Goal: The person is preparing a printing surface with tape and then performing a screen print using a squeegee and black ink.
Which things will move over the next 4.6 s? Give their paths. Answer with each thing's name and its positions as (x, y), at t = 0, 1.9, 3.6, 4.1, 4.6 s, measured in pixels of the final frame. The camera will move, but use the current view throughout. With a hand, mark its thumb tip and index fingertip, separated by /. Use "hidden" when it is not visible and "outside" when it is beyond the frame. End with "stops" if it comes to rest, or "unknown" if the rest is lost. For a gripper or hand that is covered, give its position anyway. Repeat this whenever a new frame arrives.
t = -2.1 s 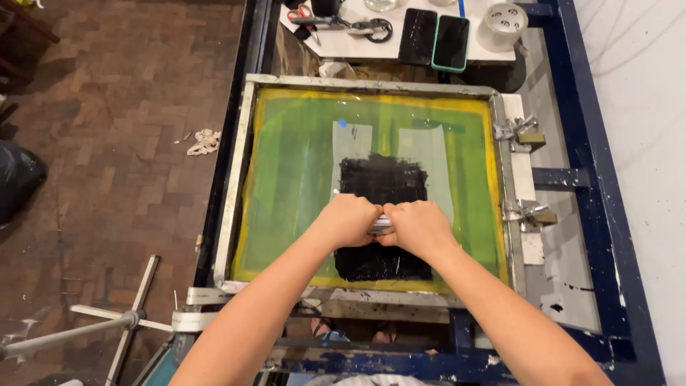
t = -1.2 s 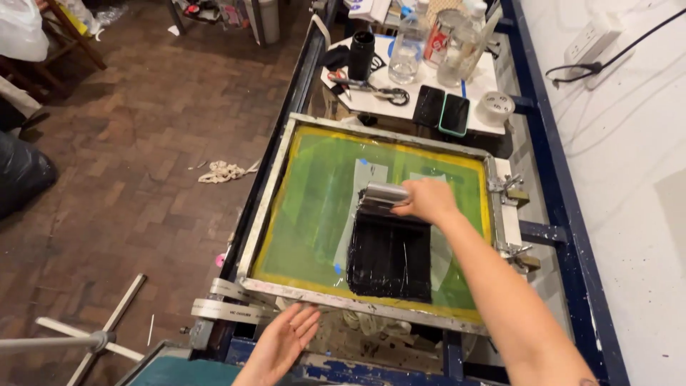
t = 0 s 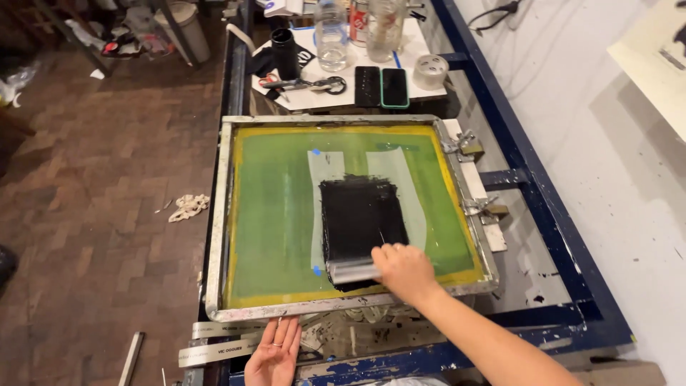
metal-handled squeegee: (362, 271) (551, 355) hidden hidden hidden
green mesh printing screen in metal frame: (348, 212) hidden (514, 178) (521, 189) (521, 189)
long cream printed ribbon: (214, 351) hidden (365, 204) (364, 201) (348, 198)
right hand: (380, 266)/(384, 262) (590, 376)/(595, 383) (383, 288)/(381, 290) (400, 279)/(392, 278) (397, 264)/(387, 269)

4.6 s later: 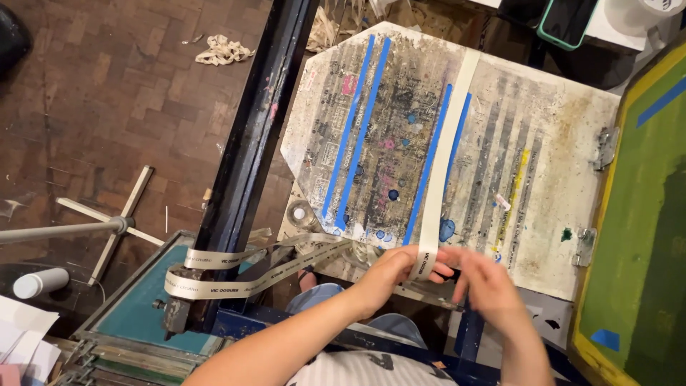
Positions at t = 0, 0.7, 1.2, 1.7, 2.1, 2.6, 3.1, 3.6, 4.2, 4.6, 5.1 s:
green mesh printing screen in metal frame: (643, 225) (643, 225) (643, 225) (643, 225) (643, 225) (643, 225) (643, 225) (643, 225) (590, 177) (426, 179) (426, 179)
long cream printed ribbon: (443, 161) (449, 161) (449, 161) (447, 156) (454, 152) (437, 163) (439, 164) (443, 149) (213, 286) stops
left hand: (417, 253)/(449, 259) (403, 264)/(425, 264) (403, 262)/(423, 266) (396, 264)/(392, 273) (459, 170)/(468, 176) (472, 90)/(479, 45) (481, 85)/(462, 53) (409, 294)/(438, 224) (248, 280)/(230, 229) (170, 292)/(145, 272) (298, 240)/(308, 213)
right hand: (456, 258)/(438, 252) (417, 256)/(426, 246) (414, 255)/(425, 247) (414, 257)/(425, 249) (414, 251)/(431, 240) (419, 252)/(444, 227) (421, 247)/(433, 213) unknown

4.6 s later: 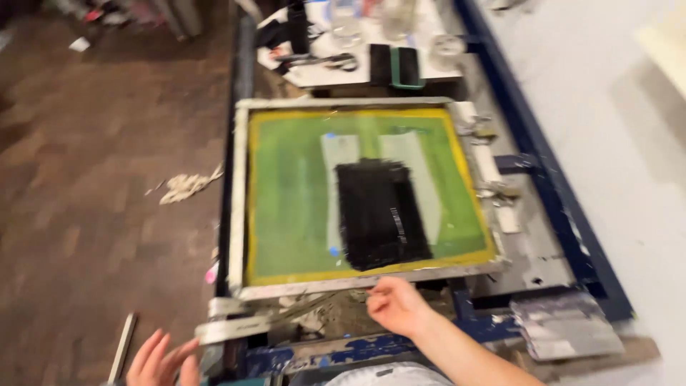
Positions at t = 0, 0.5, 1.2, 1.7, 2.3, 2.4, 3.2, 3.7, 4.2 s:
metal-handled squeegee: (565, 326) (580, 318) (541, 274) (367, 167) (369, 206) (376, 221) (399, 185) (413, 201) (402, 199)
green mesh printing screen in metal frame: (359, 195) (359, 195) (359, 195) (359, 195) (359, 195) (359, 195) (359, 195) (356, 190) (346, 184)
left hand: (190, 353)/(166, 337) (286, 274)/(287, 248) (339, 225)/(343, 202) (360, 182)/(349, 170) (360, 221)/(355, 208) (365, 235)/(360, 222) (328, 299)/(325, 293) (285, 307)/(280, 292) (296, 314)/(291, 298)
right hand: (374, 292)/(378, 290) (530, 312)/(547, 301) (558, 289)/(555, 274) (367, 185)/(375, 167) (371, 222)/(386, 201) (376, 235)/(392, 215) (395, 195)/(408, 186) (411, 193)/(413, 193) (403, 191)/(416, 182)

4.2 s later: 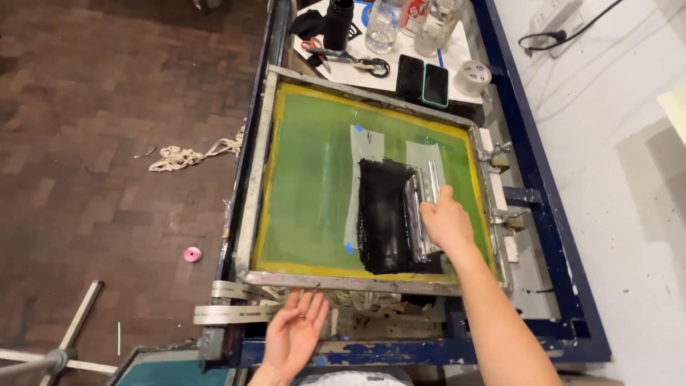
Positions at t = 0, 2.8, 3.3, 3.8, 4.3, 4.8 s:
green mesh printing screen in metal frame: (367, 188) hidden hidden (517, 190) stops
long cream printed ribbon: (230, 314) (230, 314) (230, 314) (393, 184) (398, 166) (390, 168)
right hand: (429, 205)/(440, 198) (388, 294)/(399, 301) (395, 278)/(396, 271) (406, 277)/(405, 280) (422, 280)/(419, 275) (412, 232)/(403, 237)

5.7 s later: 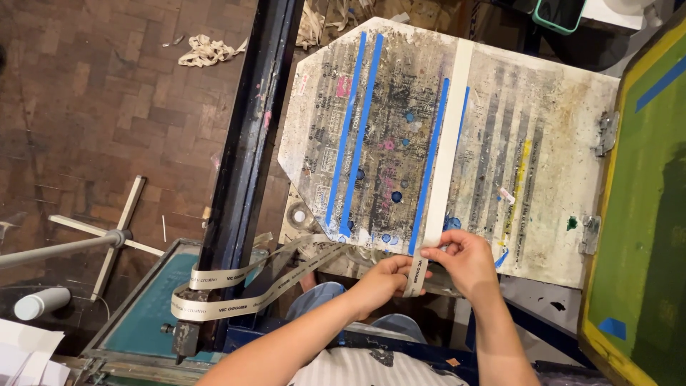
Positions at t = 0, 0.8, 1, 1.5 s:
left hand: (407, 280)/(427, 265) (401, 268)/(396, 270) (416, 228)/(417, 218) (498, 77)/(500, 27)
right hand: (421, 250)/(433, 253) (420, 256)/(431, 249) (418, 255)/(431, 248) (425, 251)/(450, 224)

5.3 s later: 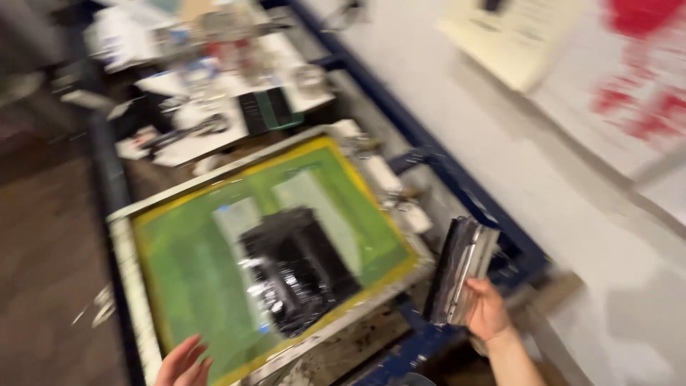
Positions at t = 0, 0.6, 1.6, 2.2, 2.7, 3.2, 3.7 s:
metal-handled squeegee: (462, 272) (262, 226) (294, 276) (288, 288) (258, 230) (256, 223) (281, 269)
left hand: (199, 366)/(192, 342) (259, 246)/(248, 225) (290, 295)/(283, 280) (285, 313)/(263, 288) outside outside outside
right hand: (464, 280)/(452, 274) (271, 240)/(270, 220) (301, 291)/(302, 267) (302, 298)/(302, 270) (267, 240)/(276, 221) (266, 229)/(273, 213) (290, 268)/(304, 259)

